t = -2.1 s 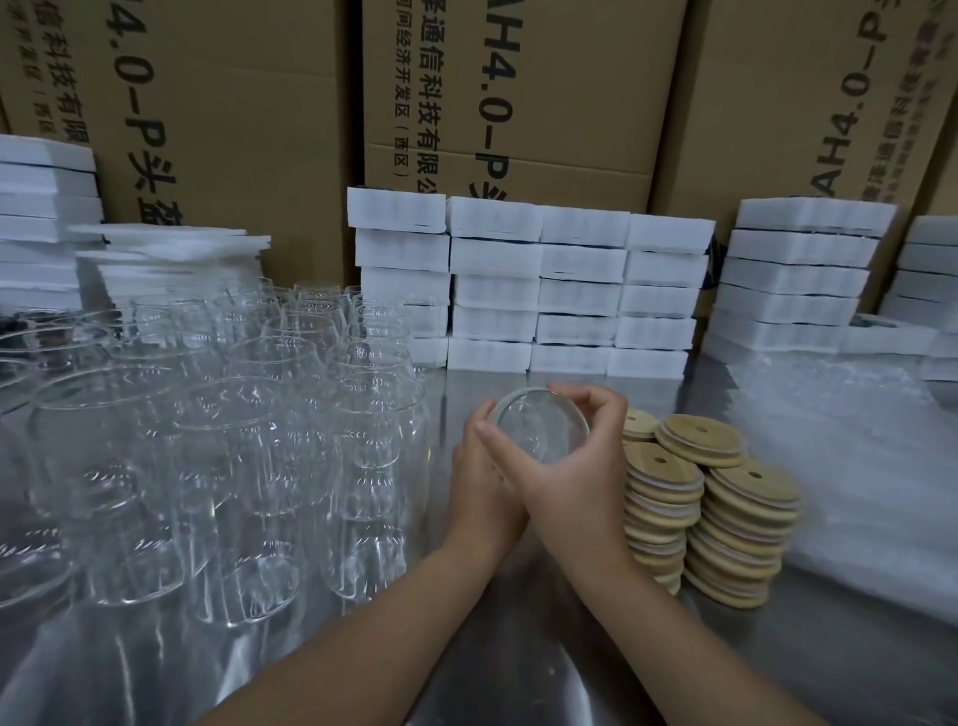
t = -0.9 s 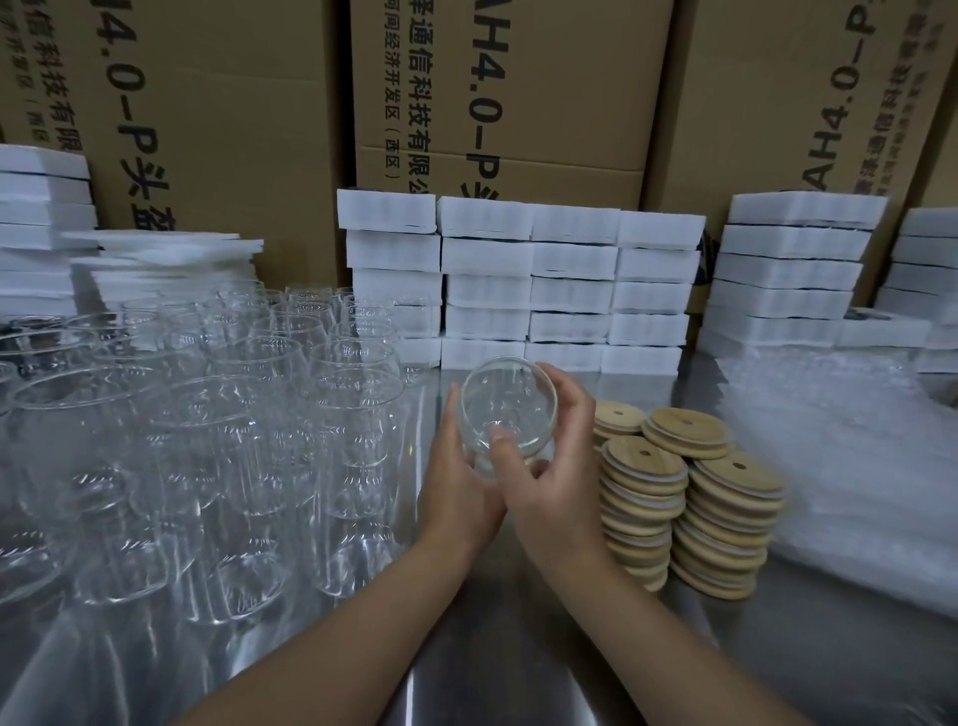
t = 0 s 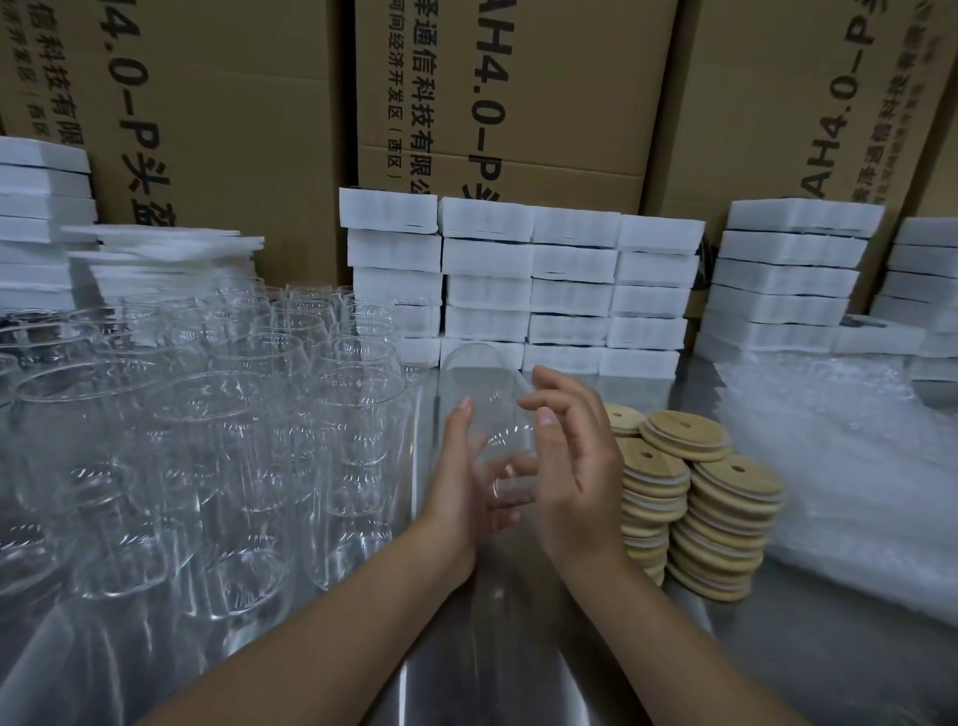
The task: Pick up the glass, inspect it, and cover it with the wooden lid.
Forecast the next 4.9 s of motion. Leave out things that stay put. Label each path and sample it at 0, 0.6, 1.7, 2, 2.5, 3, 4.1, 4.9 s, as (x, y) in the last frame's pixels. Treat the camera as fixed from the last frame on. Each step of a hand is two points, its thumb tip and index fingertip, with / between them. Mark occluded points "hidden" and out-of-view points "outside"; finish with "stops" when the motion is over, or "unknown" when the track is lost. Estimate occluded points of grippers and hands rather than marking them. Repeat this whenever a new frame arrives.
clear glass tumbler: (491, 419) (515, 427) (527, 431) (524, 429) (494, 413) (525, 402) (574, 394) (536, 408)
left hand: (474, 394)/(521, 421) (464, 401)/(554, 435) (478, 408)/(555, 454) (476, 407)/(554, 443) (479, 393)/(511, 398) (500, 402)/(517, 400) (571, 436)/(543, 407) (501, 449)/(519, 454)
right hand: (549, 409)/(517, 400) (481, 435)/(528, 364) (542, 388)/(546, 378) (570, 393)/(545, 375) (522, 425)/(511, 411) (505, 401)/(559, 341) (598, 372)/(623, 353) (517, 376)/(573, 351)

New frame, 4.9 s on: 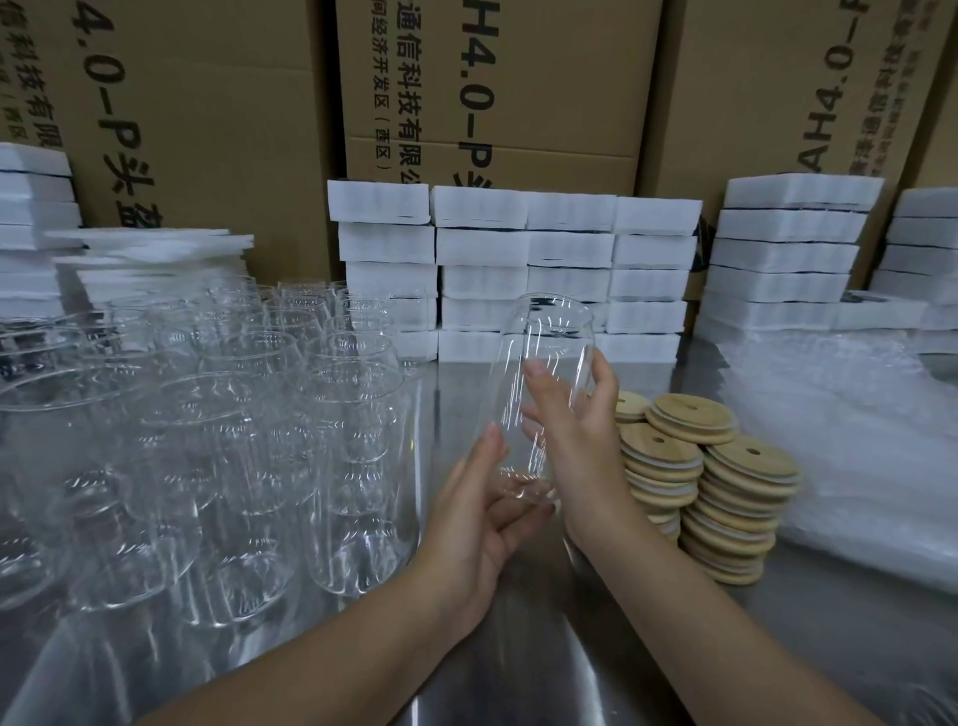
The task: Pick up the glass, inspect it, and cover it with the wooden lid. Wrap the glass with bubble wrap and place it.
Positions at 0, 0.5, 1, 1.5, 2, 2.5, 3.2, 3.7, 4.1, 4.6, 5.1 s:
clear glass tumbler: (539, 397) (521, 402) (511, 399) (489, 426) (507, 433) (536, 422) (525, 434) (519, 416) (521, 417) (527, 419) (515, 407)
round wooden lid: (693, 412) (693, 412) (693, 412) (677, 379) (661, 347) (586, 341) (558, 365) (533, 341) (539, 341) (544, 340) (525, 325)
bubble wrap bag: (841, 424) (841, 424) (841, 424) (841, 424) (841, 424) (841, 424) (841, 424) (841, 424) (864, 415) (841, 415) (697, 314)
left hand: (505, 440)/(522, 444) (460, 417)/(548, 478) (557, 464)/(491, 394) (547, 470)/(469, 403) (553, 493)/(478, 405) (559, 510)/(495, 394) (561, 504)/(493, 397) (559, 485)/(480, 384) (561, 483)/(486, 385) (565, 486)/(482, 381) (569, 480)/(469, 368)
right hand: (518, 365)/(574, 337) (530, 373)/(552, 350) (505, 375)/(555, 309) (625, 386)/(662, 349) (622, 337)/(656, 284) (577, 366)/(584, 324) (549, 385)/(543, 336) (858, 348)/(892, 332) (793, 401)/(859, 398) (799, 404)/(841, 404) (655, 295)/(664, 329)

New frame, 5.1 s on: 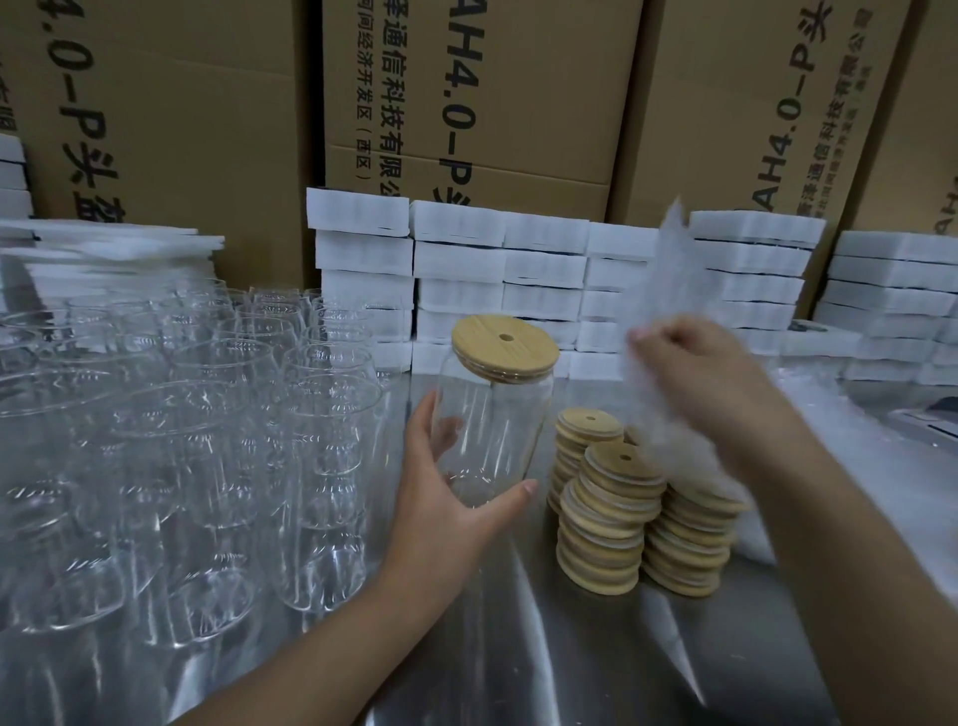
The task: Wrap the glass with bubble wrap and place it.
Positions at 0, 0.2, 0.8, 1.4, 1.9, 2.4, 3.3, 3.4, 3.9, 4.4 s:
clear glass tumbler: (493, 424) (481, 413) (478, 410) (477, 410) (501, 437) (482, 427) (467, 426) (462, 425) (467, 429) (478, 431)
round wooden lid: (504, 344) (492, 332) (485, 326) (457, 293) (478, 316) (449, 310) (415, 320) (407, 322) (417, 324) (453, 316)
bubble wrap bag: (677, 359) (595, 486) (608, 448) (630, 457) (613, 475) (567, 471) (571, 477) (572, 477) (578, 478) (570, 463)
left hand: (542, 496)/(449, 384) (548, 489)/(441, 373) (540, 485)/(442, 373) (547, 475)/(471, 376) (544, 480)/(508, 415) (521, 467)/(480, 397) (484, 433)/(470, 406) (476, 430)/(467, 407) (480, 426)/(470, 409) (510, 457)/(466, 393)
right hand: (627, 321)/(634, 354) (524, 407)/(531, 434) (536, 434)/(533, 388) (545, 404)/(559, 386) (535, 420)/(526, 398) (559, 487)/(543, 379) (553, 469)/(546, 444) (554, 467)/(546, 444) (553, 443)/(552, 431) (551, 470)/(537, 416)

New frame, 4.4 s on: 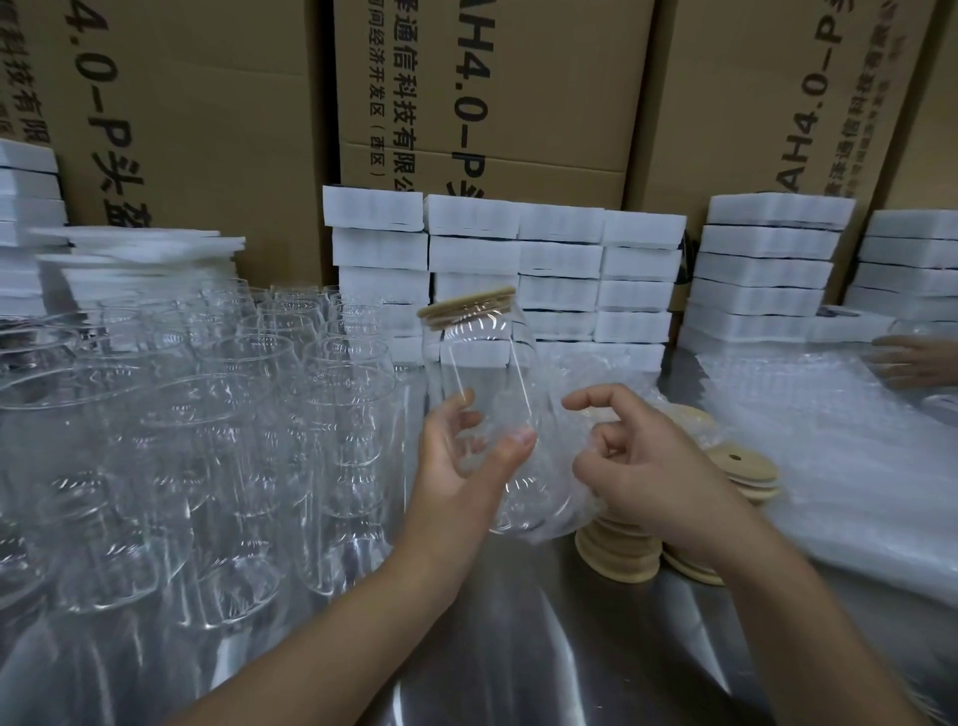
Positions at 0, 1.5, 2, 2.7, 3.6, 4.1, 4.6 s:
clear glass tumbler: (494, 419) (619, 384) (630, 392) (572, 414) (573, 409) (539, 462) (553, 271)
round wooden lid: (467, 305) (713, 305) (711, 304) (595, 312) (596, 283) (540, 369) (579, 210)
bubble wrap bag: (584, 442) (579, 444) (585, 445) (589, 514) (576, 439) (547, 439) (555, 255)
left hand: (526, 442)/(482, 382) (500, 433)/(504, 417) (514, 424)/(513, 399) (620, 536)/(485, 353) (607, 524)/(536, 386) (572, 488)/(521, 382) (553, 464)/(435, 387)
right hand: (568, 457)/(553, 404) (588, 386)/(648, 342) (584, 389)/(654, 339) (554, 442)/(583, 336) (547, 446)/(562, 356) (512, 477)/(585, 300) (521, 247)/(582, 204)

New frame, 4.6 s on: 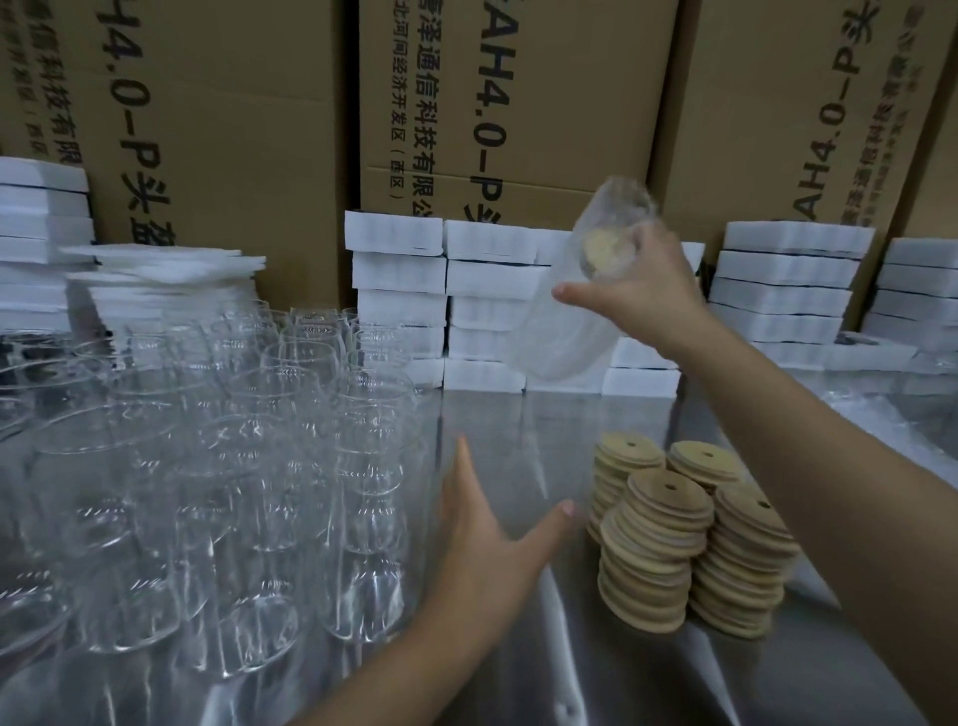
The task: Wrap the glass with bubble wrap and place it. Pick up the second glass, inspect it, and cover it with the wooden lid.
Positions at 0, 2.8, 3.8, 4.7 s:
clear glass tumbler: (576, 307) (583, 396) stops
round wooden lid: (605, 249) (584, 354) stops
bubble wrap bag: (579, 292) (583, 390) stops
clear glass tumbler: (367, 519) (503, 461) (485, 460) (488, 458)
left hand: (579, 508)/(458, 423) (507, 514)/(445, 446) (522, 522)/(483, 440) (498, 452)/(530, 489)
right hand: (547, 286)/(608, 244) (449, 499)/(530, 383) (520, 464)/(497, 397) (535, 433)/(507, 421)

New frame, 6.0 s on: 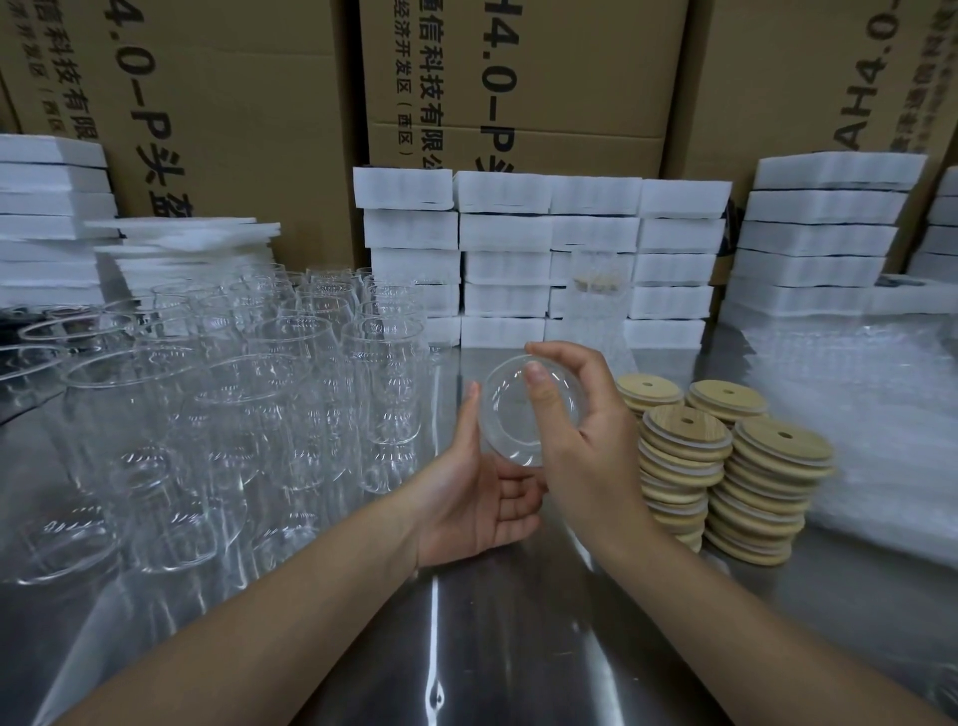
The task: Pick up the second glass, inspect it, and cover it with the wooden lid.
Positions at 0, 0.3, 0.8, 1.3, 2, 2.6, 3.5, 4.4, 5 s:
clear glass tumbler: (531, 410) (530, 412) (534, 378) (557, 376) (574, 368) (565, 370) (501, 412) (535, 408) (533, 411)
round wooden lid: (687, 425) (687, 425) (687, 425) (687, 425) (687, 425) (687, 425) (678, 421) (571, 318) (555, 337)
left hand: (476, 379)/(566, 478) (486, 386)/(560, 448) (533, 412)/(528, 372) (515, 415)/(541, 391) (577, 448)/(531, 377) (547, 406)/(525, 380) (538, 471)/(468, 372) (551, 493)/(504, 372) (554, 492)/(504, 375)
right hand: (529, 363)/(526, 345) (544, 365)/(522, 342) (517, 362)/(573, 305) (577, 333)/(561, 328) (580, 331)/(617, 318) (548, 346)/(599, 317) (624, 424)/(671, 387) (567, 329)/(592, 314) (557, 353)/(548, 319)

